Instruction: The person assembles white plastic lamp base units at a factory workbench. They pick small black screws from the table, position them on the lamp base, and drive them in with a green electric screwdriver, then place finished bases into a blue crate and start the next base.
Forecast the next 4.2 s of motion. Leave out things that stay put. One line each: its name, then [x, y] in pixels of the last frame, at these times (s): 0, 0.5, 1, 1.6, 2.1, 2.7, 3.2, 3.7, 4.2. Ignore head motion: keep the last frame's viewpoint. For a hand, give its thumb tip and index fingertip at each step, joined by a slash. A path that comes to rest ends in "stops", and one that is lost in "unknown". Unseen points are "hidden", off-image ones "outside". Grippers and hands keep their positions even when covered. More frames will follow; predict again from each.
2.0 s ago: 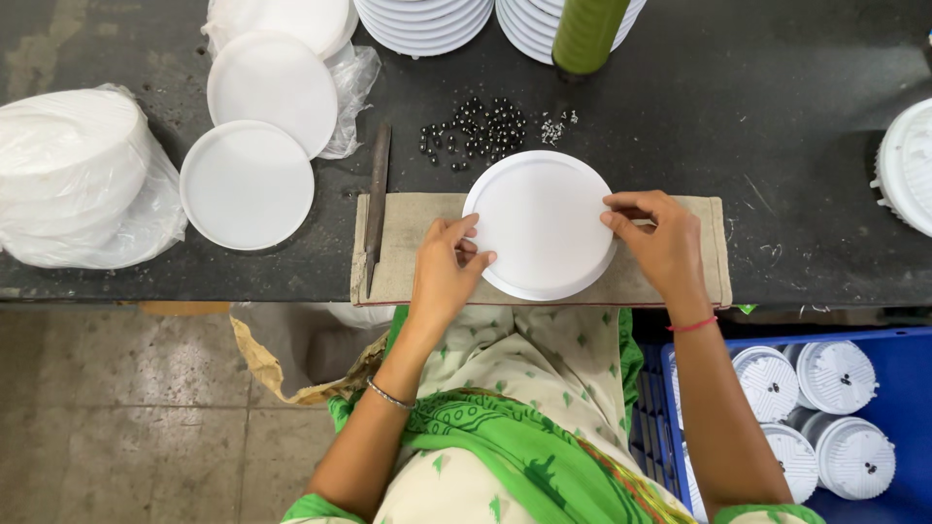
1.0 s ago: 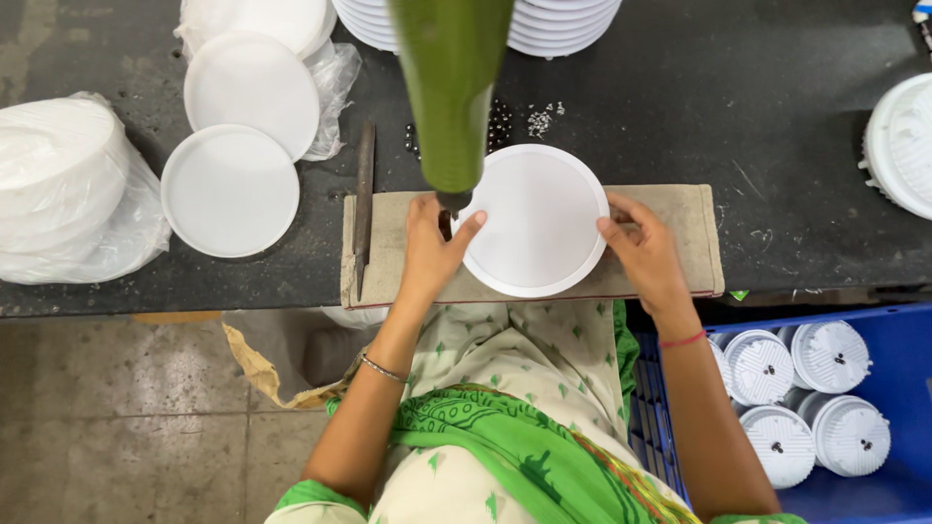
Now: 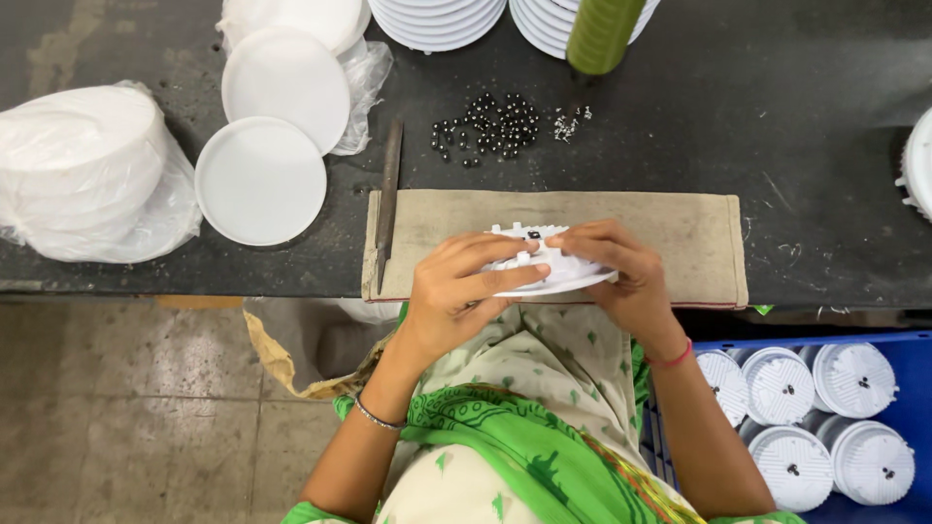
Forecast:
white round lamp base with diffuser cover: [542, 265] [544, 267] [543, 270] [545, 270] [548, 274] [539, 236] [577, 266] [588, 266] [573, 276]
left hand: [513, 296]/[536, 269] [521, 298]/[535, 276] [528, 302]/[533, 279] [524, 303]/[534, 281] [527, 303]/[536, 279] [515, 254]/[511, 228] [550, 302]/[579, 277] [556, 296]/[591, 270] [547, 299]/[567, 270]
right hand: [579, 280]/[562, 244] [567, 290]/[560, 251] [568, 293]/[560, 254] [568, 295]/[561, 253] [570, 293]/[573, 243] [535, 257]/[611, 202] [619, 140]/[620, 124] [607, 76]/[611, 71] [639, 102]/[633, 100]

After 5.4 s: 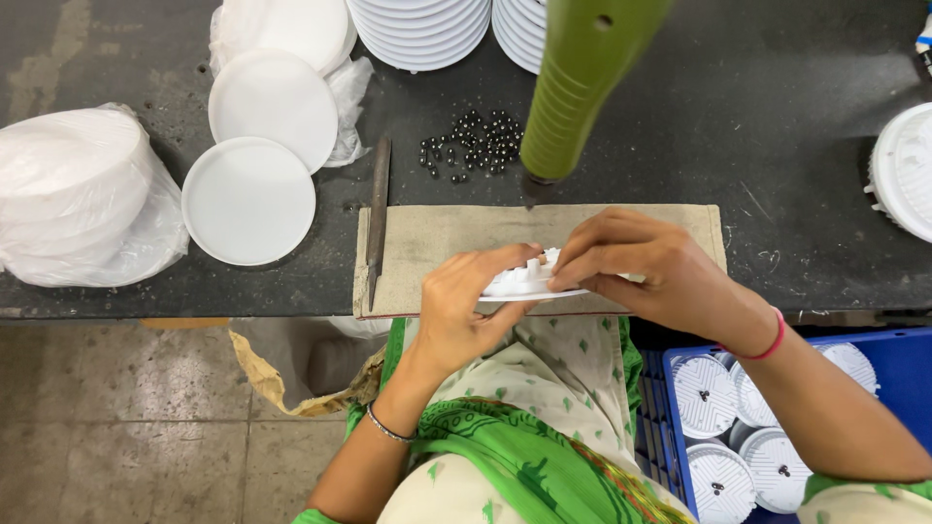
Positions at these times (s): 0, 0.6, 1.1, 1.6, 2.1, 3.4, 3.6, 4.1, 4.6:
white round lamp base with diffuser cover: [542, 278] [546, 283] [543, 297] [540, 298] [526, 283] [541, 245] [548, 260] [537, 272] [515, 277]
green electric screwdriver: [585, 76] [585, 76] [852, 149] [849, 191] [802, 153] [530, 3] stops
left hand: [526, 299]/[527, 252] [524, 305]/[533, 281] [526, 316]/[528, 293] [525, 319]/[526, 293] [518, 302]/[507, 261] [500, 264]/[442, 204] [520, 286]/[466, 215] [501, 295]/[525, 275] [479, 300]/[508, 283]
right hand: [579, 285]/[560, 279] [577, 156]/[649, 36] [713, 156]/[700, 209] [712, 216]/[700, 256] [648, 184]/[655, 225] [572, 277]/[580, 247] [597, 280]/[592, 250] [576, 309]/[580, 203] [557, 308]/[538, 263]

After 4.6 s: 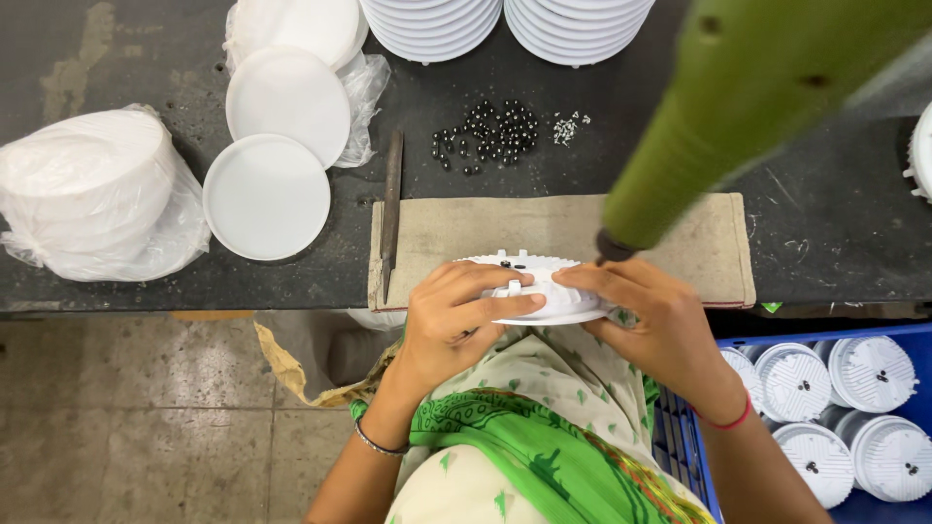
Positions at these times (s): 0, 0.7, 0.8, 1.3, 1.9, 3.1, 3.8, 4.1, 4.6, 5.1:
white round lamp base with diffuser cover: [539, 290] [557, 267] [559, 267] [552, 255] [556, 273] [543, 273] [531, 260] [536, 246] [539, 245] [537, 233]
green electric screwdriver: [750, 99] [750, 99] [750, 99] [750, 99] [750, 99] [750, 99] [535, 20] [727, 125] [716, 133] [693, 85]
left hand: [500, 316]/[532, 299] [544, 283]/[565, 264] [558, 282]/[570, 262] [554, 269]/[556, 244] [534, 292]/[546, 262] [497, 295]/[499, 261] [483, 302]/[466, 268] [476, 272]/[470, 243] [486, 273]/[483, 245] [486, 245]/[461, 195]
right hand: [584, 322]/[564, 275] [660, 190]/[660, 177] [632, 145]/[632, 131] [597, 118]/[592, 108] [659, 240]/[658, 227] [542, 216]/[539, 164] outside/[460, 33] [598, 105]/[592, 179] [569, 131]/[576, 192] [540, 94]/[553, 140]

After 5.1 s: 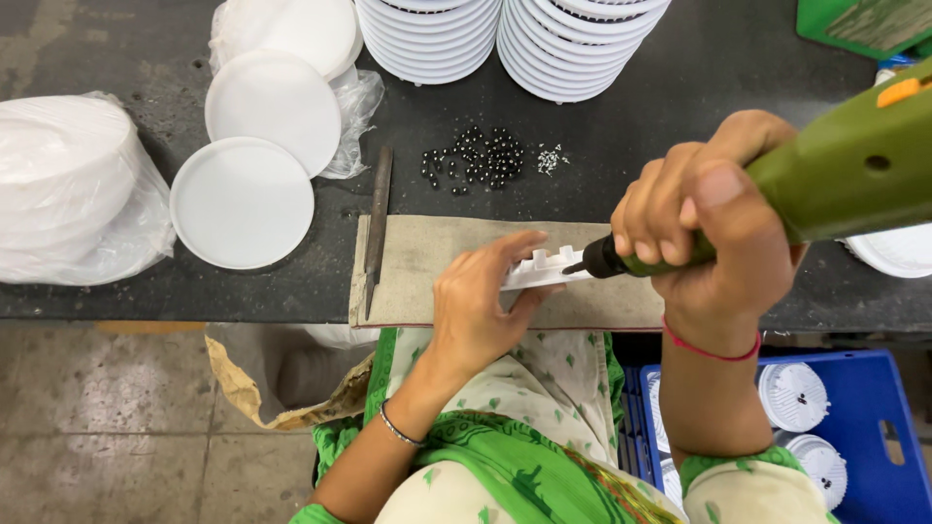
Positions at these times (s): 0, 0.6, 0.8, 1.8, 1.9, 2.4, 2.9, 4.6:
white round lamp base with diffuser cover: [555, 268] [547, 280] [541, 279] [729, 165] [751, 152] [773, 138] stops
green electric screwdriver: [808, 175] [804, 154] [730, 137] [821, 29] stops
left hand: [551, 286]/[539, 239] [553, 326]/[548, 282] [564, 325]/[561, 287] [578, 357]/[589, 343] [579, 394]/[596, 376] [596, 319]/[599, 320] [426, 230]/[425, 207] outside
right hand: [715, 177]/[708, 214] [689, 141]/[691, 182] [664, 138]/[655, 126] [816, 199]/[793, 191] [842, 181]/[815, 174] [791, 204]/[804, 191] [672, 264]/[659, 250] [601, 206]/[594, 203]

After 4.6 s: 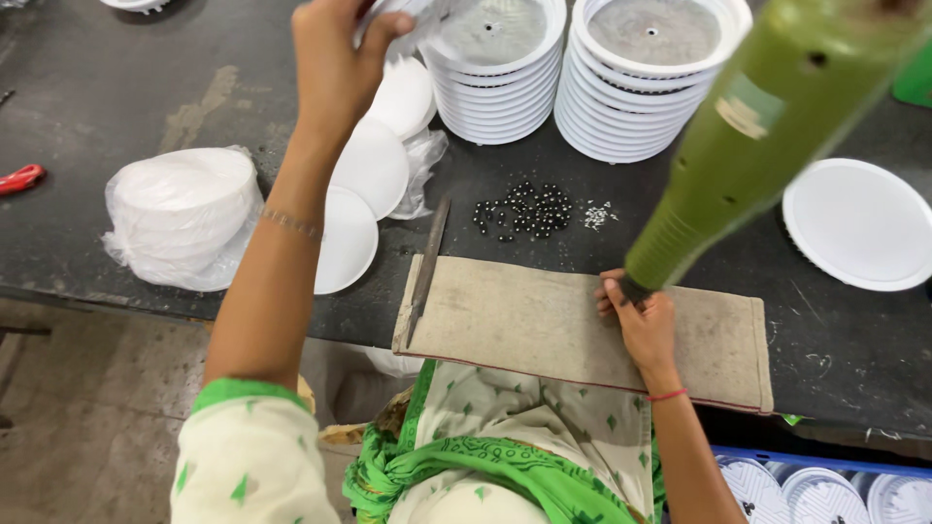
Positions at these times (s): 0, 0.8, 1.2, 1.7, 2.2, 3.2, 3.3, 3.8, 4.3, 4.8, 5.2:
white round ribbed lamp base: [415, 17] [511, 311] [539, 331] [536, 332] [535, 310] [531, 295] [532, 297] [535, 287] [543, 294] [559, 306] [559, 306]
green electric screwdriver: [750, 124] [750, 124] [750, 124] [504, 214] [576, 205] [559, 165] [548, 169] [536, 143] [543, 156] [723, 181] [823, 284]
left hand: [411, 6]/outside [443, 332]/[458, 327] [503, 389]/[513, 397] [515, 397]/[476, 296] [512, 373]/[464, 278] [501, 349]/[456, 256] [501, 354]/[455, 259] [500, 333]/[456, 241] [511, 344]/[466, 250] [510, 315]/[474, 251] [487, 213]/[485, 209]
right hand: [611, 283]/[605, 279] [608, 285]/[602, 275] [571, 218]/[606, 165] [493, 165]/[502, 170] [538, 212]/[547, 228] [521, 184]/[532, 197] [515, 188]/[526, 200] [506, 170]/[517, 178] [513, 176]/[517, 193] [652, 200]/[660, 215] [749, 273]/[753, 298]

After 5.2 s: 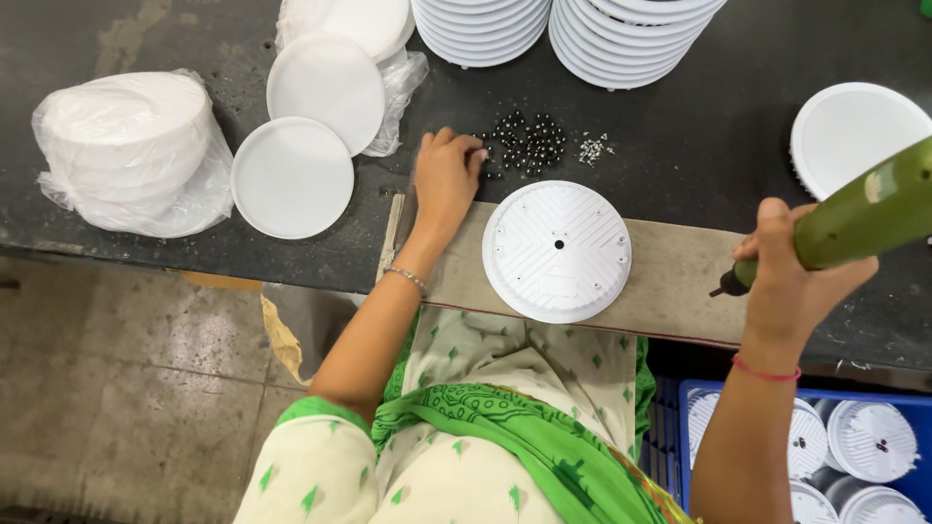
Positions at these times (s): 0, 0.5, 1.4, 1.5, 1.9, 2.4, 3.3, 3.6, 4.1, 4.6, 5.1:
green electric screwdriver: [852, 218] [851, 213] [830, 205] [825, 200] [772, 159] [672, 124] [647, 112] [647, 126] [645, 130] [670, 93] [649, 111]
small black screw clip: hidden [522, 176] [567, 232] [566, 231] [556, 224] [544, 225] [533, 217] [531, 231] [530, 225] [534, 209] [533, 217]
left hand: [479, 150]/[478, 145] [517, 179]/[519, 171] [538, 243]/[566, 227] [531, 249]/[563, 226] [521, 247]/[555, 220] [505, 242]/[543, 221] [493, 238]/[529, 213] [492, 255]/[524, 225] [490, 254]/[521, 217] [495, 238]/[526, 203] [492, 249]/[517, 205]
right hand: [766, 209]/[767, 237] [744, 211]/[745, 241] [720, 208]/[726, 235] [714, 206]/[721, 229] [664, 168]/[681, 178] [578, 134]/[588, 150] [558, 125]/[565, 138] [555, 140]/[565, 154] [556, 138]/[566, 151] [576, 106]/[588, 121] [555, 123]/[568, 134]

